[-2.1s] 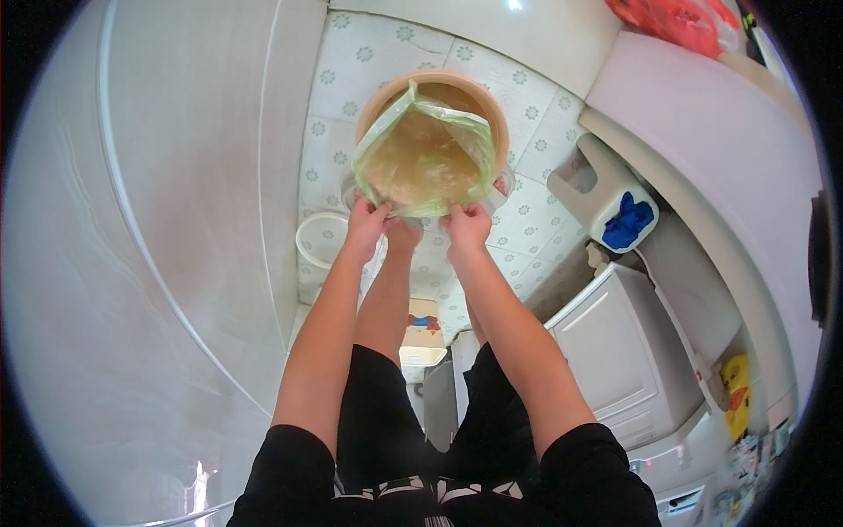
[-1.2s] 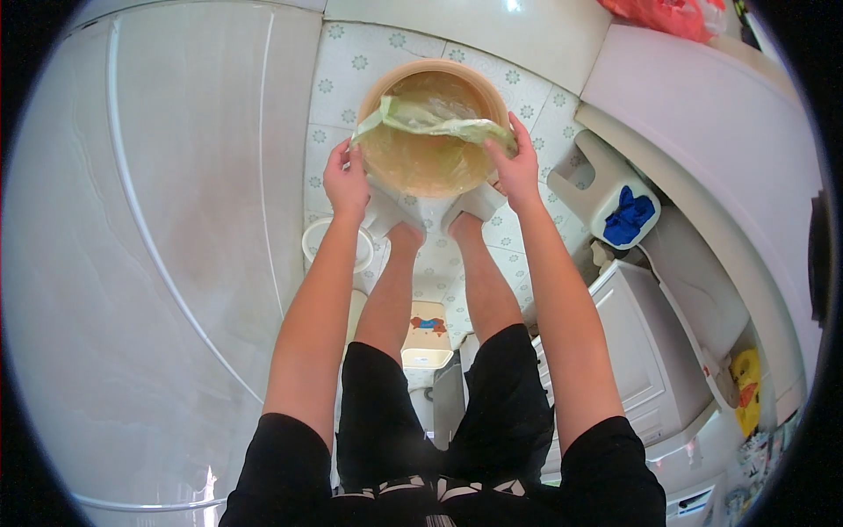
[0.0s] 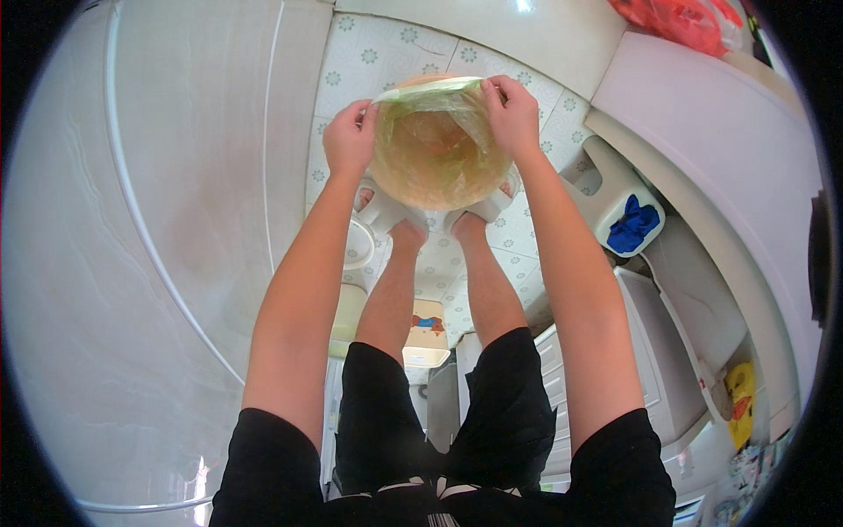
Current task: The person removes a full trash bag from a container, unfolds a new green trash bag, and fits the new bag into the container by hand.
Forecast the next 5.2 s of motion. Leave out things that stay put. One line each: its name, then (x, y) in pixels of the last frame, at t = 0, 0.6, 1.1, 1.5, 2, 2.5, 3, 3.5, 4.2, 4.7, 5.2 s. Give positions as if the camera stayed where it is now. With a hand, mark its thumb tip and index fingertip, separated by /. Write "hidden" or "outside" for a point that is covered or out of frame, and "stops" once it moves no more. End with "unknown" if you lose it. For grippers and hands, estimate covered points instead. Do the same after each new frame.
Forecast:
peach plastic trash bin: (439, 140) (441, 169) (435, 181) (437, 220) (428, 278) (496, 334) (519, 362) (483, 303) (509, 346) (523, 338) (565, 372)
translucent green trash bag: (439, 142) (440, 170) (435, 180) (437, 213) (433, 257) (502, 276) (516, 292) (483, 262) (509, 276) (521, 270) (557, 290)
left hand: (375, 106)/(372, 103) (378, 132)/(374, 138) (387, 181)/(382, 168) (374, 233)/(370, 197) (357, 308)/(348, 253) (402, 350)/(397, 287) (403, 374)/(413, 305) (386, 326)/(380, 263) (407, 361)/(404, 290) (419, 345)/(412, 271) (443, 381)/(444, 303)
right hand: (486, 87)/(488, 86) (495, 113)/(494, 122) (487, 150)/(485, 145) (507, 156)/(495, 153) (553, 278)/(559, 260) (434, 262)/(447, 206) (447, 241)/(455, 197) (453, 248)/(435, 213) (472, 242)/(469, 180) (444, 227)/(472, 167) (462, 206)/(495, 166)

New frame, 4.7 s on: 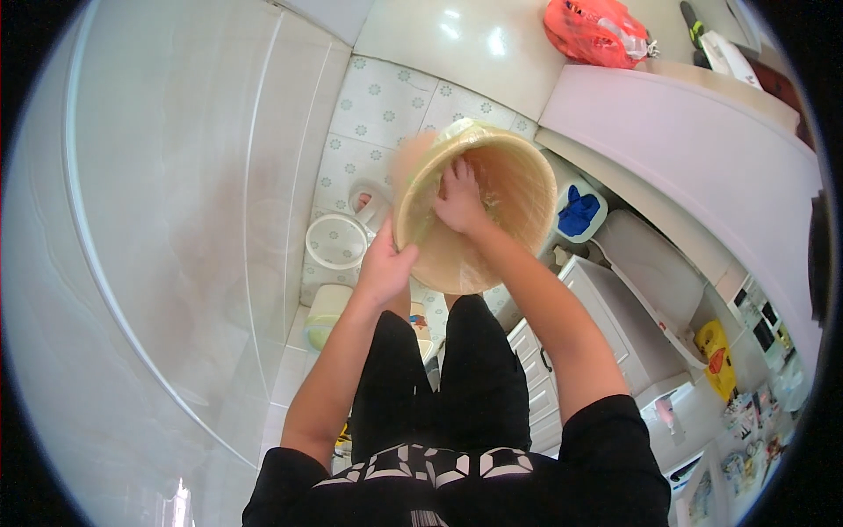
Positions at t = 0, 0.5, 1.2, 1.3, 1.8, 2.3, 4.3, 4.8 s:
peach plastic trash bin: (473, 207) (499, 218) (481, 203) (476, 202) (443, 193) (434, 193) (451, 166) (481, 202)
translucent green trash bag: (476, 208) (503, 227) (482, 208) (476, 206) (444, 194) (438, 194) (452, 167) (482, 208)
left hand: (414, 245)/(408, 202) (432, 261)/(429, 213) (415, 253)/(410, 206) (410, 249)/(403, 202) (386, 242)/(378, 200) (380, 239)/(372, 199) (397, 223)/(383, 190) (409, 249)/(405, 206)
right hand: (425, 192)/(442, 156) (436, 189)/(458, 163) (442, 166)/(456, 137) (451, 151)/(462, 133) (424, 180)/(422, 157) (431, 205)/(422, 185) (415, 168)/(419, 137) (429, 172)/(440, 136)

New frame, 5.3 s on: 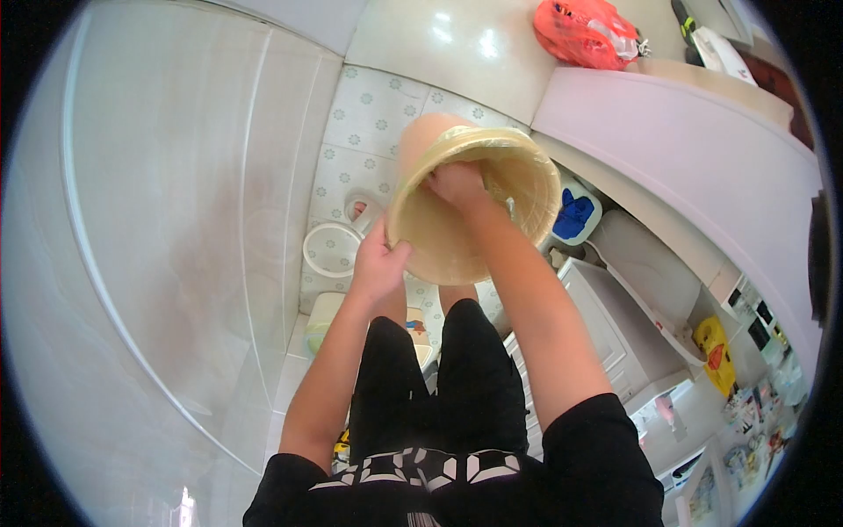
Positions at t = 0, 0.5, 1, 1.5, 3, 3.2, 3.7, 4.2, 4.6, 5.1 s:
peach plastic trash bin: (472, 200) (458, 199) (455, 191) (458, 207) (465, 196) (464, 197) (474, 202) (466, 201) (483, 211) (481, 203)
translucent green trash bag: (474, 206) (462, 207) (462, 195) (464, 229) (464, 198) (463, 199) (474, 204) (466, 205) (484, 218) (481, 205)
left hand: (407, 242)/(404, 205) (397, 238)/(396, 202) (397, 226)/(391, 180) (406, 249)/(410, 205) (402, 238)/(398, 208) (403, 240)/(398, 208) (411, 247)/(407, 213) (403, 245)/(397, 212) (419, 260)/(413, 222) (421, 248)/(417, 213)
right hand: (424, 163)/(428, 135) (443, 188)/(445, 174) (437, 192)/(438, 176) (420, 203)/(417, 195) (429, 199)/(430, 152) (433, 204)/(427, 151) (419, 176)/(446, 144) (422, 188)/(450, 148) (432, 174)/(465, 152) (440, 180)/(458, 157)

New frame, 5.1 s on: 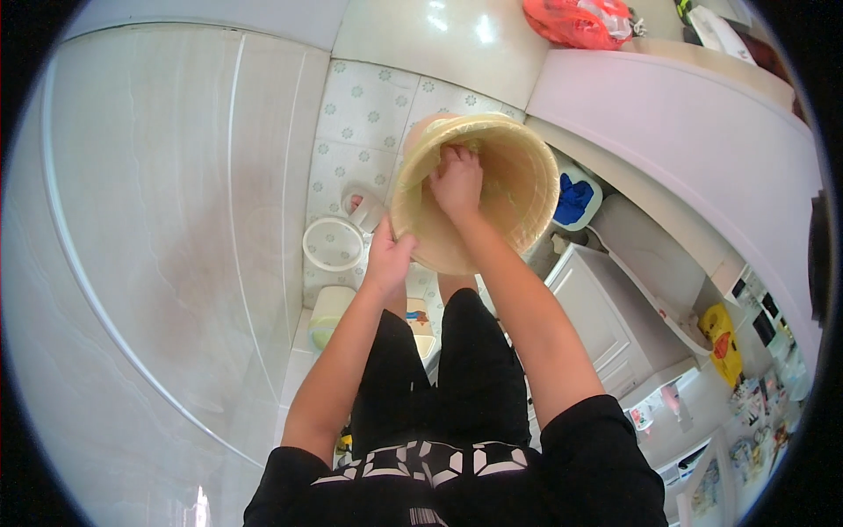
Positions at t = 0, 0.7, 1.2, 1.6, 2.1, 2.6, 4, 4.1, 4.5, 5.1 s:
peach plastic trash bin: (474, 192) (472, 194) (482, 207) (478, 209) (445, 201) (406, 160) (393, 140) stops
translucent green trash bag: (476, 194) (474, 197) (485, 209) (481, 213) (446, 202) (406, 160) (393, 140) stops
left hand: (413, 241)/(409, 205) (408, 235)/(405, 202) (417, 249)/(418, 209) (414, 250)/(413, 213) (388, 238)/(386, 207) (366, 200)/(357, 178) (347, 238)/(333, 237) (347, 245)/(333, 246) (348, 229)/(339, 233) (353, 221)/(347, 229)
right hand: (434, 170)/(452, 145) (445, 191)/(450, 150) (440, 181)/(445, 156) (442, 188)/(447, 163) (436, 212)/(433, 204) (467, 153)/(464, 150) (441, 176)/(443, 174) (427, 185)/(430, 186) (421, 173)/(416, 179) (421, 176)/(412, 181)

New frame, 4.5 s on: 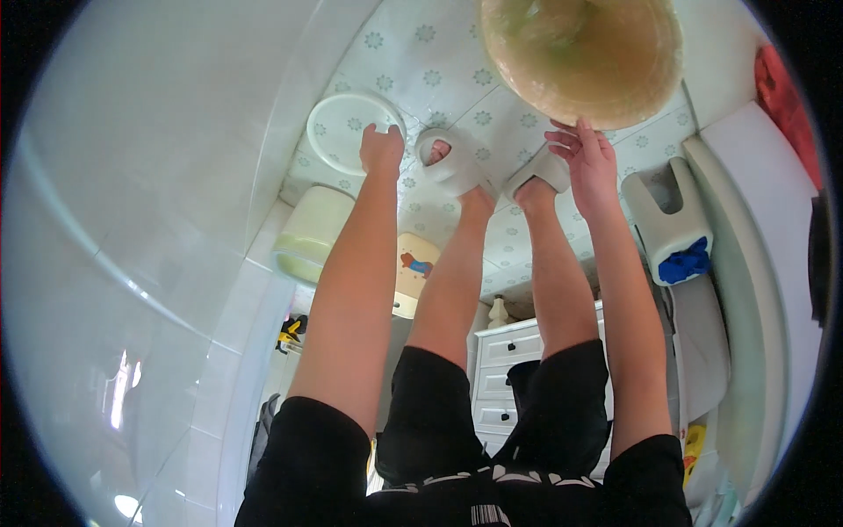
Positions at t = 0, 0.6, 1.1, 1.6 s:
white plastic bin ring: (356, 133) (355, 134) (369, 117) (559, 109)
left hand: (391, 126)/(370, 125) (398, 115)/(383, 122) (405, 170)/(392, 168) (540, 226)/(548, 213)
right hand: (586, 119)/(565, 119) (584, 123)/(560, 118) (556, 143)/(535, 144) (653, 178)/(630, 150)

